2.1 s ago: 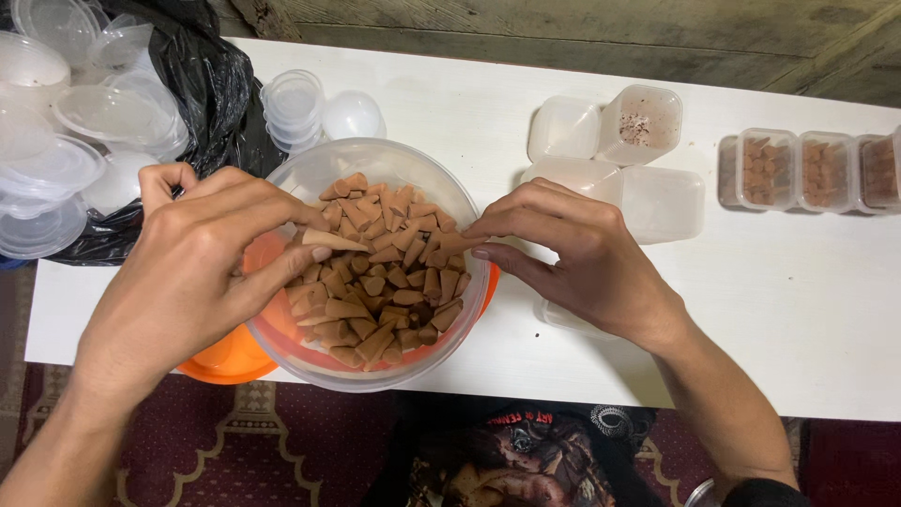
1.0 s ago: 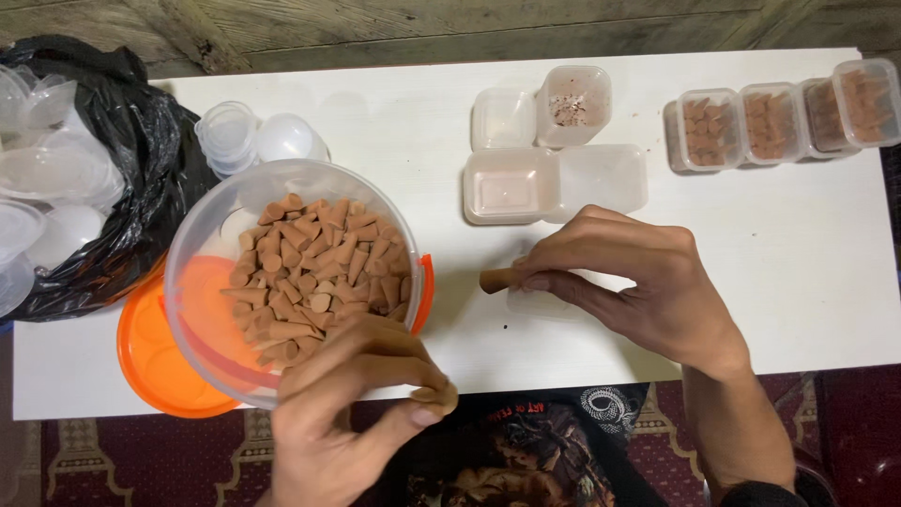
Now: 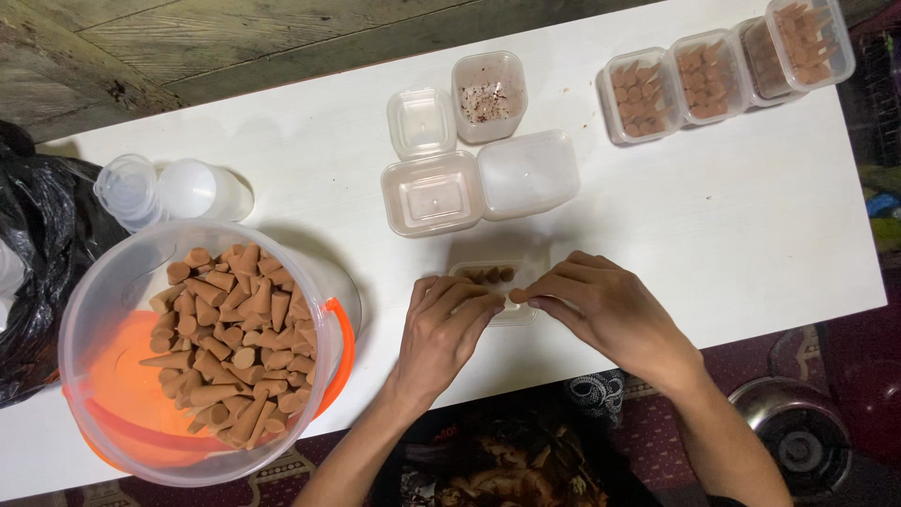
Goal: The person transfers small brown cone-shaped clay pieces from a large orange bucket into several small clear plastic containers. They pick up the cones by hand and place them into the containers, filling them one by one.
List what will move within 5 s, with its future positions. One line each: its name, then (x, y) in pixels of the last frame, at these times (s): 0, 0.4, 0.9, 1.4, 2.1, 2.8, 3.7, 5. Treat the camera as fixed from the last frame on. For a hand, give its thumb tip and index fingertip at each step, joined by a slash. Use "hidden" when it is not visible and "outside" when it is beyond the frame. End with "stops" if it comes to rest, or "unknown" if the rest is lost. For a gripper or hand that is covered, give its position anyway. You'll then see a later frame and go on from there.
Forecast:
left hand: (498, 304)/(500, 302) (505, 295)/(506, 296) (501, 291)/(500, 290) (501, 293)/(497, 291) (487, 360)/(477, 325) (117, 439)/(79, 426) (184, 353)/(186, 364) (108, 391)/(108, 386)
right hand: (531, 302)/(524, 298) (522, 296)/(520, 300) (519, 293)/(517, 295) (521, 292)/(516, 295) (510, 305)/(511, 291) (382, 329)/(377, 310) (211, 360)/(202, 346) (239, 410)/(267, 388)

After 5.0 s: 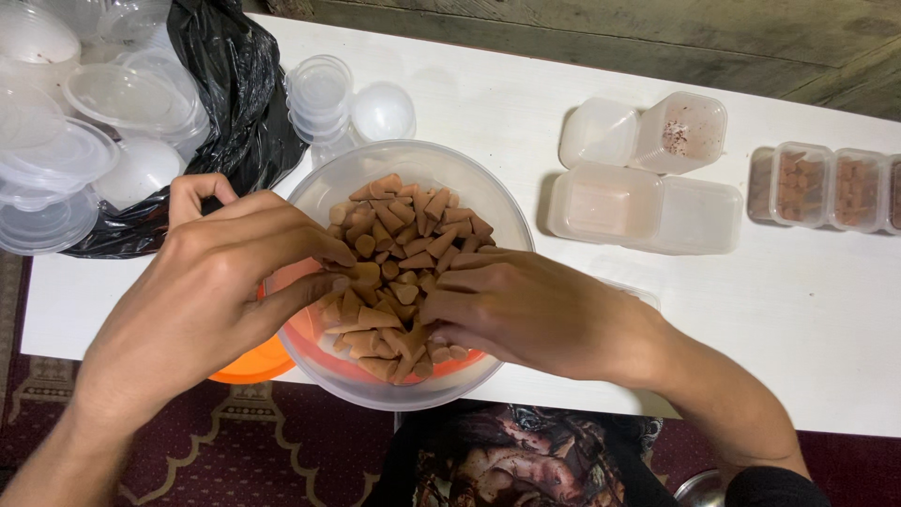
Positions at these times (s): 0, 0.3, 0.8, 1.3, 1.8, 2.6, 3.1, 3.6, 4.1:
brown clay cone: (360, 273) (395, 276) (376, 290) (479, 339) (689, 380) hidden hidden hidden hidden
brown clay cone: hidden (473, 302) (570, 292) (645, 307) (712, 328) (622, 323) hidden hidden hidden
left hand: (335, 277)/(332, 272) (347, 261)/(374, 273) (346, 292)/(317, 292) (460, 357)/(442, 349) (682, 384)/(686, 398) (595, 323)/(600, 324) (574, 321)/(601, 316) (586, 332)/(588, 305) (581, 336)/(589, 304)
right hand: (437, 339)/(454, 328) (500, 319)/(473, 296) (614, 298)/(614, 270) (694, 311)/(696, 289) (756, 348)/(759, 331) (629, 330)/(628, 338) (613, 325)/(611, 332) stops

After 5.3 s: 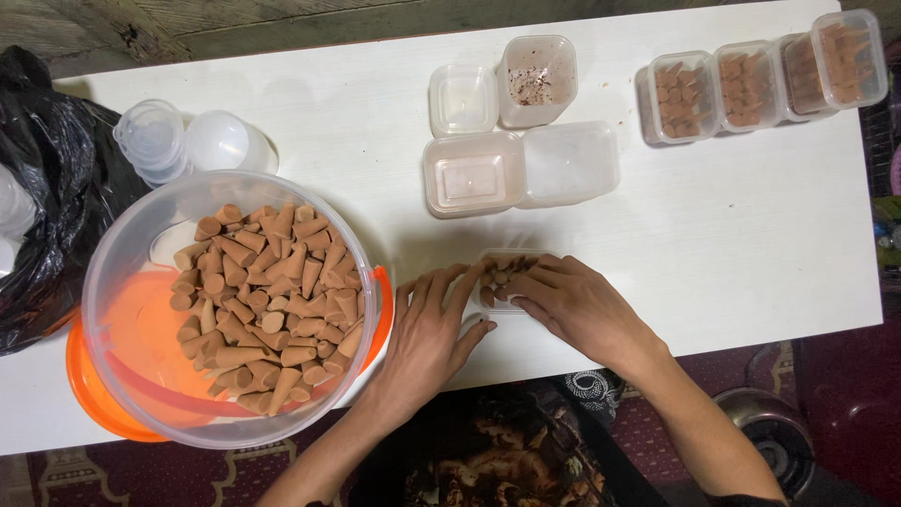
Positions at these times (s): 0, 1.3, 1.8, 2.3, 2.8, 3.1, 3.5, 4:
brown clay cone: hidden hidden hidden hidden (215, 258) (215, 268) (236, 272) (286, 273)
left hand: (492, 325)/(483, 265) (116, 372)/(92, 373) (61, 302)/(48, 293) (106, 253)/(101, 242) (161, 259)/(194, 292) (171, 260)/(200, 275) (147, 286)/(173, 305) (185, 307)/(189, 307)
right hand: (513, 299)/(506, 296) (222, 296)/(212, 286) (255, 231)/(236, 244) (222, 258)/(212, 238) (220, 268)/(211, 242) (221, 282)/(209, 269) (249, 275)/(224, 267) (308, 277)/(286, 250)

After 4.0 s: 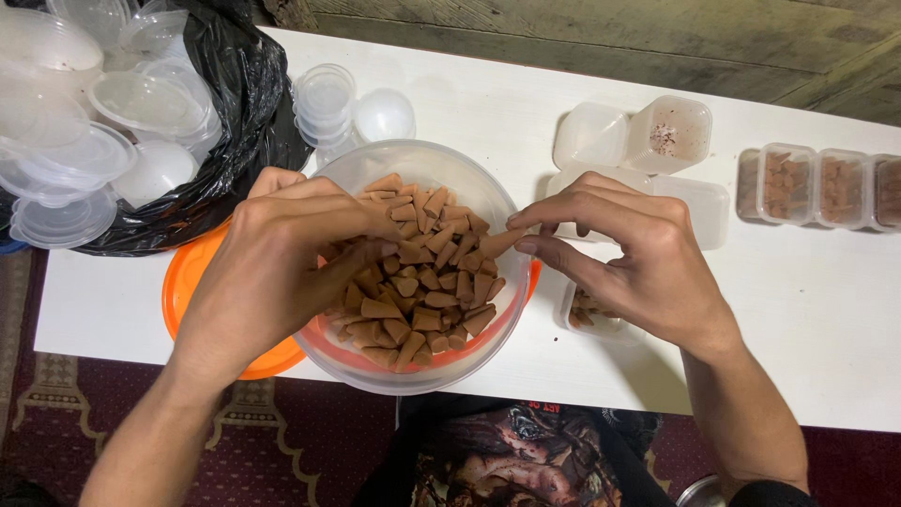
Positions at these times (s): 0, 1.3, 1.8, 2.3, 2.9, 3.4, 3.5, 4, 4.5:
brown clay cone: (503, 241) (699, 333) (642, 325) (626, 321) stops
brown clay cone: (410, 251) (657, 344) hidden hidden (612, 322) stops
left hand: (385, 249)/(393, 249) (646, 350)/(654, 344) (623, 323)/(626, 324) (608, 320)/(614, 321) (604, 335)/(609, 311) (589, 332)/(594, 296) (588, 334)/(596, 288) (589, 341)/(585, 276) (599, 348)/(582, 275)
right hand: (521, 249)/(515, 220) (711, 348)/(694, 327) (652, 335)/(642, 338) (634, 332)/(627, 340) (637, 338)/(625, 344) (646, 332)/(635, 334) (647, 330)/(635, 332) (649, 334)/(639, 336) (650, 330)/(645, 326)

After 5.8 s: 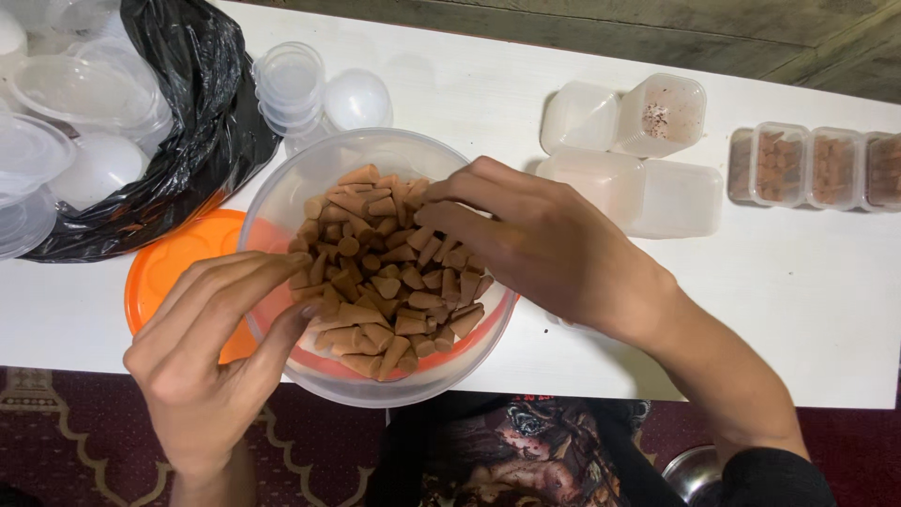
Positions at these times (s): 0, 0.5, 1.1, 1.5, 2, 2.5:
left hand: (306, 287)/(288, 273) (310, 245)/(312, 219) (348, 240)/(351, 223) (309, 236)/(346, 221) (336, 209)/(354, 243) (338, 210)/(351, 244)
right hand: (461, 231)/(433, 217) (425, 197)/(422, 211) (436, 202)/(415, 193) (427, 219)/(427, 224) (462, 210)/(441, 214) (477, 217)/(446, 209)

